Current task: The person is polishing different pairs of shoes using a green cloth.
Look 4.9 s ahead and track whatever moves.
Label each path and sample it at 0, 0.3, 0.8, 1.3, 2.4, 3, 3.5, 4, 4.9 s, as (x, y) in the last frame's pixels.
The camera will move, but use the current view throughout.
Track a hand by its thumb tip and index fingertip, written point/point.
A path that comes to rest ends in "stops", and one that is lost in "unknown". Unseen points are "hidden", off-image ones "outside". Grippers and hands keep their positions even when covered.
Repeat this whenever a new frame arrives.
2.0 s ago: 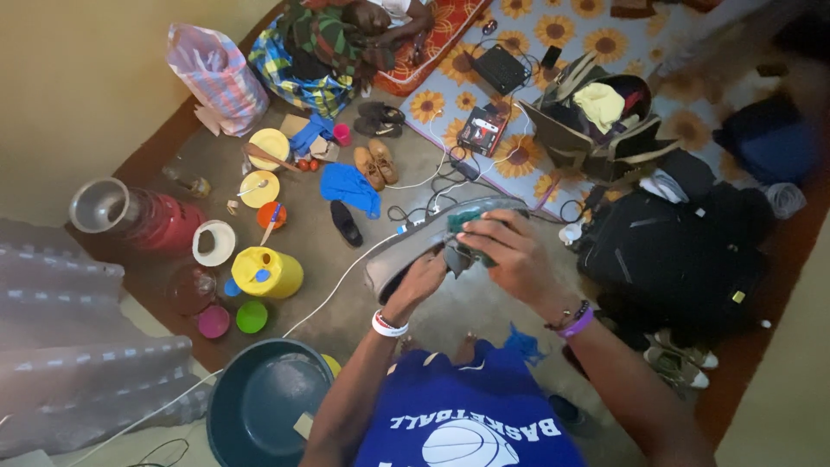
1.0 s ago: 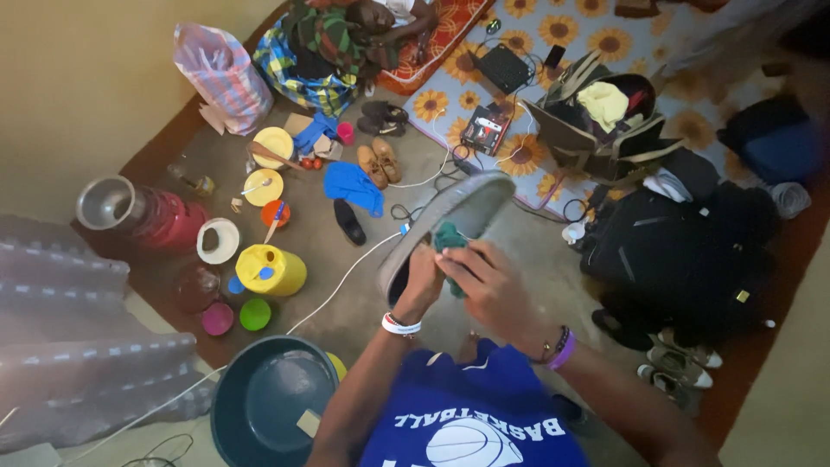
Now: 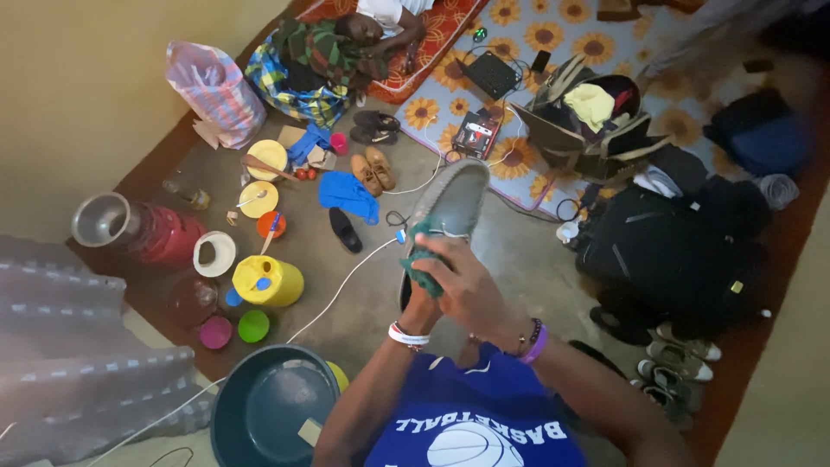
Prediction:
grey loafer with laces: (441, 231) (437, 228) (434, 232) (443, 246) (438, 251) (419, 247) (423, 245) (435, 250) (429, 251)
green cloth: (423, 259) (447, 257) (446, 264) (482, 217) (469, 237) (440, 284) (445, 261) (454, 232) (438, 244)
left hand: (447, 256)/(450, 242) (429, 232)/(436, 221) (424, 243)/(436, 236) (436, 248)/(451, 227) (424, 260)/(441, 247) (395, 250)/(410, 240) (398, 246)/(416, 235) (411, 246)/(428, 233) (399, 248)/(412, 235)
right hand: (431, 281)/(420, 262) (466, 278)/(444, 244) (464, 281)/(446, 256) (485, 231)/(485, 203) (469, 248)/(474, 230) (444, 292)/(438, 260) (448, 270)/(449, 246) (459, 242)/(458, 206) (449, 261)/(444, 239)

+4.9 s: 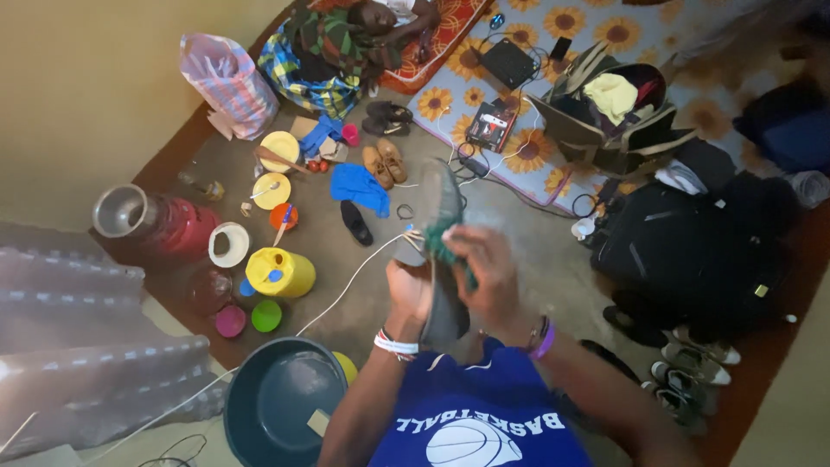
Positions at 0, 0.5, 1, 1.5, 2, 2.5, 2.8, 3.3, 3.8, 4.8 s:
grey loafer with laces: (437, 249) (438, 240) (419, 224) (411, 222) (426, 225) (411, 214) (429, 198) (414, 201) (399, 196) (416, 223)
green cloth: (445, 245) (454, 231) (438, 283) (423, 308) (456, 259) (466, 290) (476, 284) (469, 266) (449, 242) (452, 271)
left hand: (406, 246)/(419, 233) (409, 238)/(424, 224) (394, 224)/(406, 209) (387, 223)/(401, 205) (399, 223)/(407, 207) (382, 217)/(393, 199) (422, 222)/(422, 199) (448, 248)/(438, 218) (425, 238)/(434, 226) (419, 228)/(424, 219)
right hand: (456, 262)/(450, 240) (458, 240)/(454, 216) (449, 298)/(437, 269) (446, 327)/(423, 296) (462, 269)/(456, 244) (458, 295)/(456, 278) (465, 290)/(464, 272) (477, 284)/(479, 251) (459, 260)/(454, 223) (463, 283)/(460, 259)

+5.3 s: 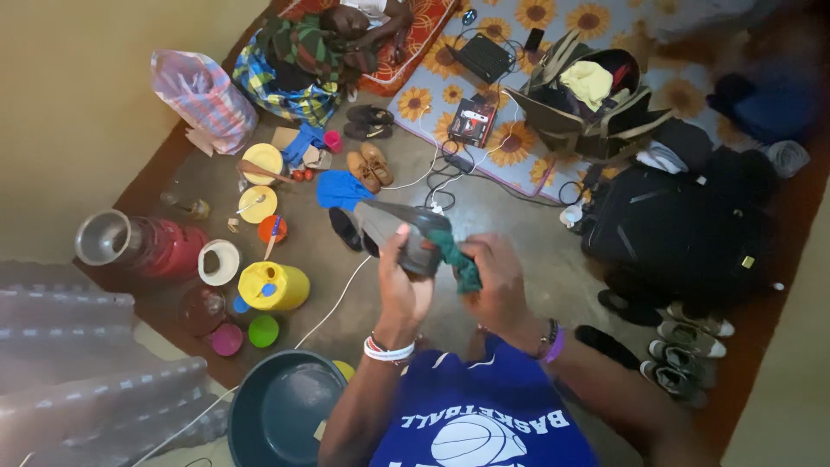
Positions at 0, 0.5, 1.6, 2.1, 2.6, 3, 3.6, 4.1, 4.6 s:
grey loafer with laces: (403, 231) (415, 237) (422, 242) (439, 256) (441, 242) (462, 252) (499, 227) (510, 218) (573, 255)
green cloth: (456, 258) (453, 256) (438, 268) (465, 258) (491, 257) (499, 262) (541, 269) (506, 286) (570, 291)
left hand: (401, 233)/(412, 222) (425, 244)/(428, 238) (405, 244)/(438, 243) (416, 243)/(433, 236) (405, 229)/(434, 215) (419, 242)/(457, 227) (482, 268)/(486, 233) (499, 244)/(505, 239) (551, 260)/(561, 281)
right hand: (460, 264)/(461, 244) (456, 260)/(443, 229) (447, 292)/(432, 258) (461, 261)/(460, 232) (486, 261)/(487, 244) (500, 269)/(504, 251) (527, 276)/(532, 268) (501, 290)/(512, 271) (565, 297)/(589, 287)

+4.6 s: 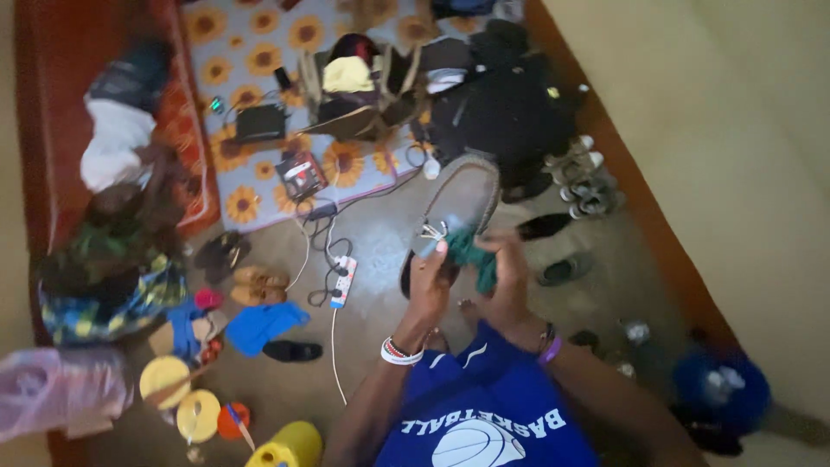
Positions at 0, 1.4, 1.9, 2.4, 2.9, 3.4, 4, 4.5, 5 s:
grey loafer with laces: (450, 223) (584, 198) (583, 195) (599, 172) (589, 188) (584, 195) (562, 215) (543, 223) (545, 224)
green cloth: (472, 256) (628, 219) (661, 195) (636, 187) (623, 196) (612, 203) (579, 220) (554, 227) (547, 234)
left hand: (441, 243)/(462, 247) (575, 206)/(567, 237) (551, 195)/(554, 210) (578, 175)/(584, 181) (576, 200)/(569, 207) (583, 207)/(576, 207) (558, 229)/(558, 224) (538, 236)/(532, 232) (539, 234)/(543, 231)
right hand: (473, 262)/(479, 242) (626, 240)/(644, 209) (654, 204)/(672, 188) (629, 197)/(646, 180) (614, 202)/(630, 191) (602, 207)/(620, 200) (572, 224)/(583, 215) (549, 235)/(556, 223) (543, 237)/(550, 226)

